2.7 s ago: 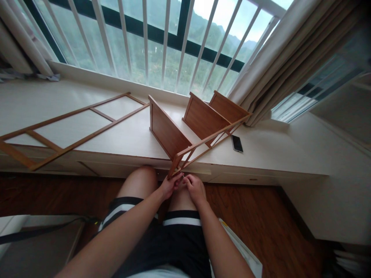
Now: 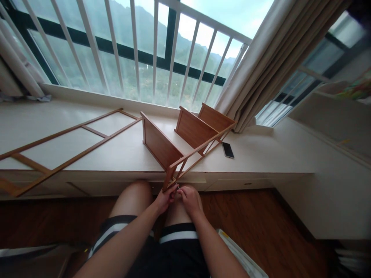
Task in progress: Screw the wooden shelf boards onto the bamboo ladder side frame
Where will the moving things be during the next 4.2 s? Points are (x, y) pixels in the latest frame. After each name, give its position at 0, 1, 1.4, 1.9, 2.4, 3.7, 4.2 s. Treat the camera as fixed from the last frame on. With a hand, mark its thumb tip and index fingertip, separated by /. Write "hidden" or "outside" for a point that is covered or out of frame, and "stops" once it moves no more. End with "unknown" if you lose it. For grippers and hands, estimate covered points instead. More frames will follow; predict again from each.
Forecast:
partly assembled wooden shelf unit: (191, 141) (194, 137) (193, 139) (189, 140) (182, 143) (179, 137) (181, 134)
small metal hex key: (179, 189) (193, 182) (190, 183) (191, 186) hidden hidden hidden
right hand: (179, 190)/(178, 195) (197, 185)/(192, 190) (192, 185)/(190, 189) (193, 186)/(192, 191) (193, 186)/(191, 191) (202, 185)/(197, 188) (211, 186)/(203, 189)

